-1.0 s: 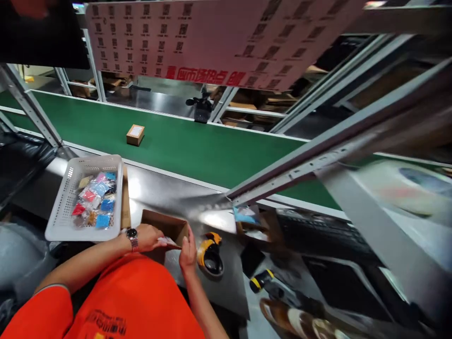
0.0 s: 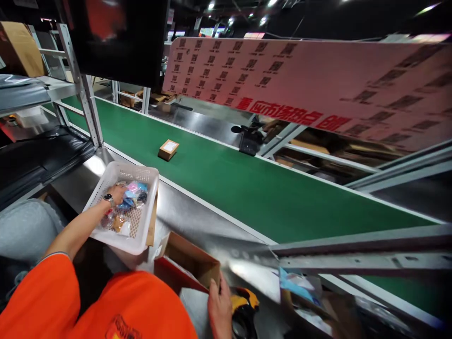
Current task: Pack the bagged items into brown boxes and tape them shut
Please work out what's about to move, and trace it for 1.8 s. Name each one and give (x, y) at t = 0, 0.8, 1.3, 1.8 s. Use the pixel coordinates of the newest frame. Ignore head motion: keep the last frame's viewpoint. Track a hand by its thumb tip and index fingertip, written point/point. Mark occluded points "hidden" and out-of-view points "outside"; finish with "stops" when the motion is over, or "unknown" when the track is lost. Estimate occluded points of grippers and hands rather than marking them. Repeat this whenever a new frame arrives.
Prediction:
open brown cardboard box: (186, 266) (183, 264) (182, 263) (180, 258)
bunch of blue and pink bagged items: (132, 196) (216, 224) (240, 284) (256, 296)
left hand: (120, 200)/(128, 191) (162, 214)/(167, 207) (173, 256)/(178, 251) (188, 270)/(184, 256)
right hand: (212, 277)/(215, 270) (211, 277)/(210, 265) (209, 275)/(205, 260) (207, 274)/(204, 258)

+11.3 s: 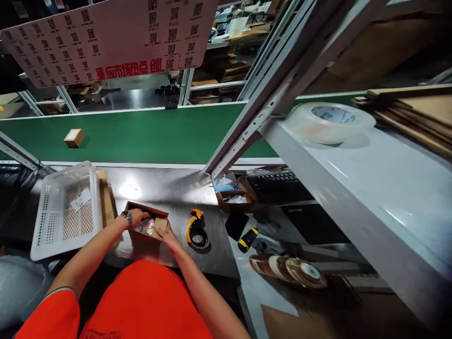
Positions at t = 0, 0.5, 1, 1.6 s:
left hand: (141, 222)/(150, 218) (135, 219)/(138, 210) unknown

